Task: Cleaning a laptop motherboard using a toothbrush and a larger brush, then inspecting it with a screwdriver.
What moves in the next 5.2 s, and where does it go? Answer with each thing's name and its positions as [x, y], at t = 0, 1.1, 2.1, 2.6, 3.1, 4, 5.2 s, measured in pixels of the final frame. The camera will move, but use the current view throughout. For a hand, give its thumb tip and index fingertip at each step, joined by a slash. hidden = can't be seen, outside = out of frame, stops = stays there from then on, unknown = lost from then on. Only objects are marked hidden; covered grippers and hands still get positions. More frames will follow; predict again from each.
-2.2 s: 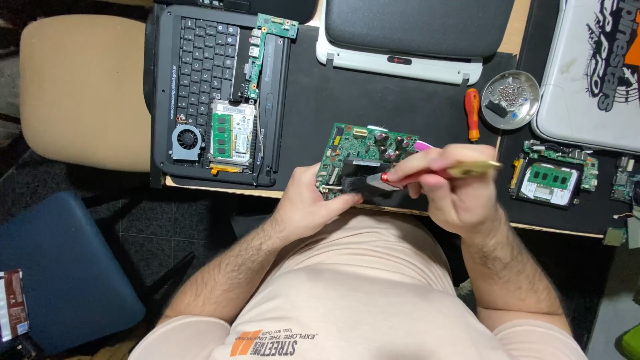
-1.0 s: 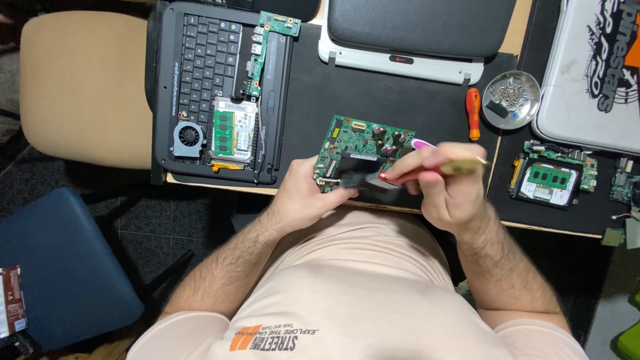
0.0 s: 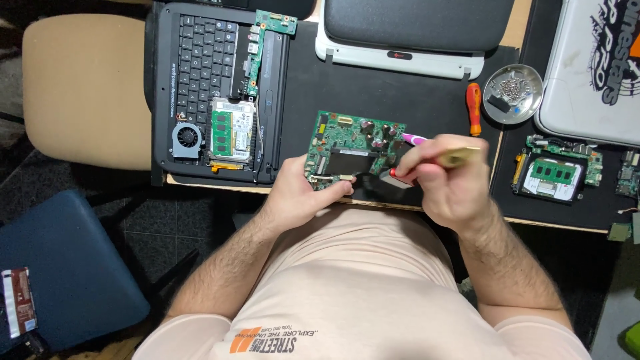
green laptop motherboard: [353, 151] [338, 137] [349, 153] [329, 133] [319, 133] [330, 142] [315, 134]
red-handled paintbrush: [413, 170] [399, 89] stops
pink and white toothbrush: [418, 141] [410, 142] [422, 152] [380, 185] [371, 182] [369, 179] [365, 179]
left hand: [349, 186]/[347, 171] [331, 164]/[339, 158] [364, 191]/[369, 171] [359, 164]/[345, 146] [355, 160]/[335, 145] [368, 166]/[350, 153] [353, 161]/[337, 144]
right hand: [419, 169]/[426, 152] [402, 144]/[399, 129] [418, 143]/[400, 131] [383, 188]/[387, 183] [373, 184]/[377, 185] [368, 179]/[375, 182] [368, 181]/[373, 181]

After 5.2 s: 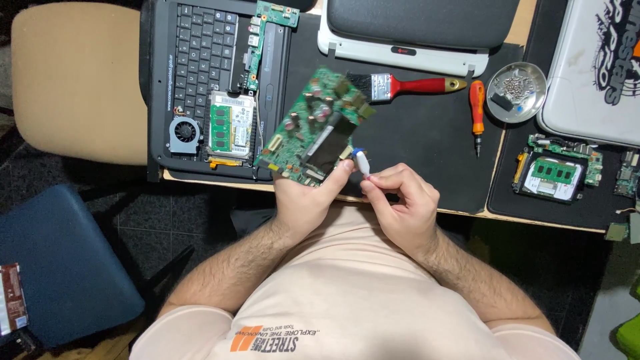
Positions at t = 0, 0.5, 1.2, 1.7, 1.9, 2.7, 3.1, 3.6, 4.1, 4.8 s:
green laptop motherboard: [317, 131] [314, 129] [323, 131] [317, 128] [326, 135] [312, 125] [332, 137] [311, 125] [305, 120] [320, 129]
red-handled paintbrush: [403, 86] [403, 86] [403, 86] [403, 86] [403, 86] [403, 86] [403, 86] [405, 87] [449, 115] [447, 176]
pink and white toothbrush: [368, 178] [369, 176] [370, 175] [366, 175] [366, 175] [368, 174] [384, 165] [406, 141] stops
left hand: [356, 159]/[339, 142] [351, 161]/[335, 140] [353, 164]/[338, 145] [354, 154]/[337, 141] [356, 160]/[340, 139] [351, 158]/[338, 140] [355, 167]/[344, 142] [345, 159]/[341, 144] [335, 157]/[327, 133] [346, 163]/[329, 132]
right hand: [370, 180]/[375, 180] [369, 178]/[374, 179] [372, 176]/[375, 177] [368, 176]/[372, 176] [367, 176]/[371, 175] [368, 174]/[373, 174] [383, 161]/[388, 164] [422, 99]/[421, 79] [473, 123]/[504, 108] [462, 194]/[496, 183]

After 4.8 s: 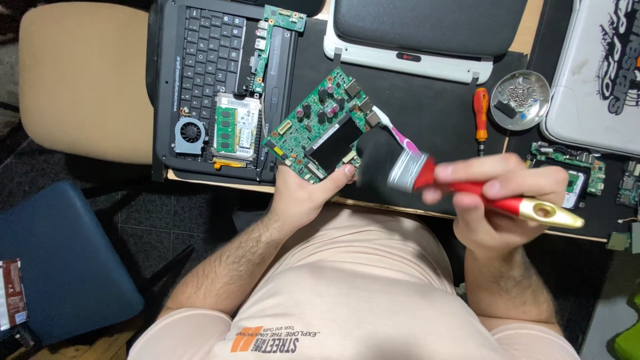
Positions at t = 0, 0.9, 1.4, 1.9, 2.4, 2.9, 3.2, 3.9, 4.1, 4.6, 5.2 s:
green laptop motherboard: [324, 132] [323, 130] [316, 128] [313, 127] [315, 130] [319, 136] [324, 136] [364, 137] [380, 138] [375, 159] [368, 165]
red-handled paintbrush: [450, 181] [443, 184] [439, 163] [421, 164] [426, 165] [462, 107] [435, 101] [433, 107] stops
left hand: [349, 166]/[333, 135] [341, 162]/[330, 140] [335, 159]/[320, 131] [334, 160]/[324, 140] [335, 161]/[322, 137] [339, 164]/[324, 131] [358, 160]/[353, 145] [380, 202]/[371, 172] [375, 237]/[382, 212] [383, 174]/[395, 151] [394, 195]/[403, 185]
right hand: [465, 199]/[499, 189] [463, 198]/[489, 188] [443, 179]/[473, 185] [428, 182]/[456, 180] [436, 174]/[470, 173] [473, 142]/[459, 123] [445, 131]/[432, 127] [403, 173]/[402, 165] [423, 158]/[422, 157] [383, 178]/[386, 166] [417, 149]/[419, 142]

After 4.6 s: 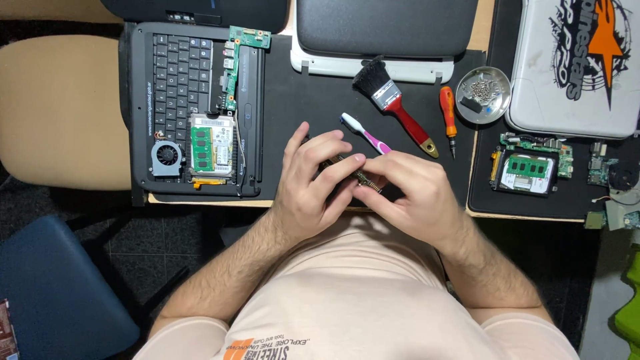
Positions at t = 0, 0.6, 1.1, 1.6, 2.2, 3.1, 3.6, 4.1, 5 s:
green laptop motherboard: [345, 165] [339, 172] [339, 181] [345, 185] [342, 182] [344, 181] stops
pink and white toothbrush: [382, 147] [386, 150] [438, 155] [452, 158] [420, 156] [417, 162] [425, 153] [424, 161] [439, 145]
left hand: [355, 179]/[363, 156] [366, 199]/[374, 188] [370, 206]/[372, 194] [377, 211]/[378, 190] [376, 210]/[375, 198] [374, 208]/[377, 199] [372, 210]/[374, 202] [381, 201]/[381, 193] [381, 203]/[381, 194]
right hand: [355, 183]/[357, 171] [390, 151]/[390, 144] [443, 164]/[455, 151] [468, 134]/[474, 121] [416, 149]/[418, 132] [408, 155]/[412, 136] [421, 144]/[424, 125] [414, 153]/[417, 131] [436, 133]/[442, 112]

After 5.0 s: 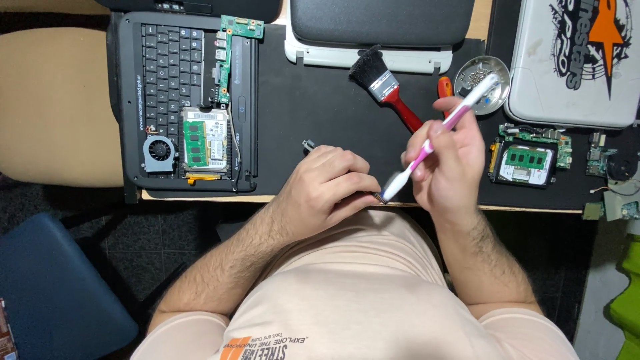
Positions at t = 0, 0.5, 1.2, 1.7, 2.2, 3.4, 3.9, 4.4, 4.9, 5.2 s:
pink and white toothbrush: [438, 137] [428, 147] [427, 145] [429, 139] [422, 149] [430, 134] [443, 144] [442, 123] [421, 145] [428, 148]
right hand: [435, 125]/[441, 103] [426, 139]/[427, 117] [423, 134]/[427, 111] [427, 126]/[431, 104] [418, 140]/[422, 114] [430, 120]/[432, 100] [440, 131]/[442, 109] [441, 113]/[446, 91] [416, 135]/[419, 112] [425, 140]/[427, 114]

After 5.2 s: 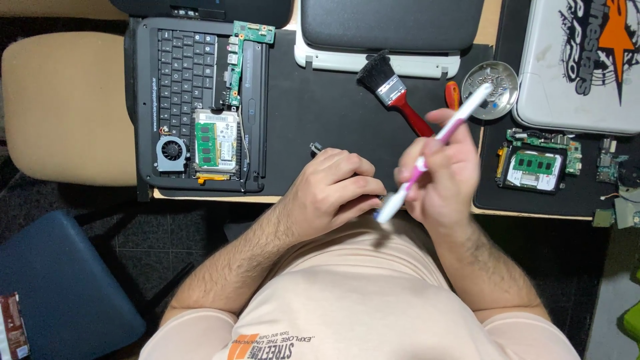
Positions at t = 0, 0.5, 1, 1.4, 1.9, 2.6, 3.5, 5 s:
pink and white toothbrush: [434, 152] [451, 125] [428, 146] [448, 126] [428, 151] [445, 124] [439, 132] [447, 135]
right hand: [431, 144]/[433, 118] [450, 113]/[455, 92] [423, 136]/[425, 113] [446, 116]/[452, 94] [422, 141]/[425, 120] [444, 113]/[450, 95] [436, 120]/[441, 100] [441, 121]/[453, 99]

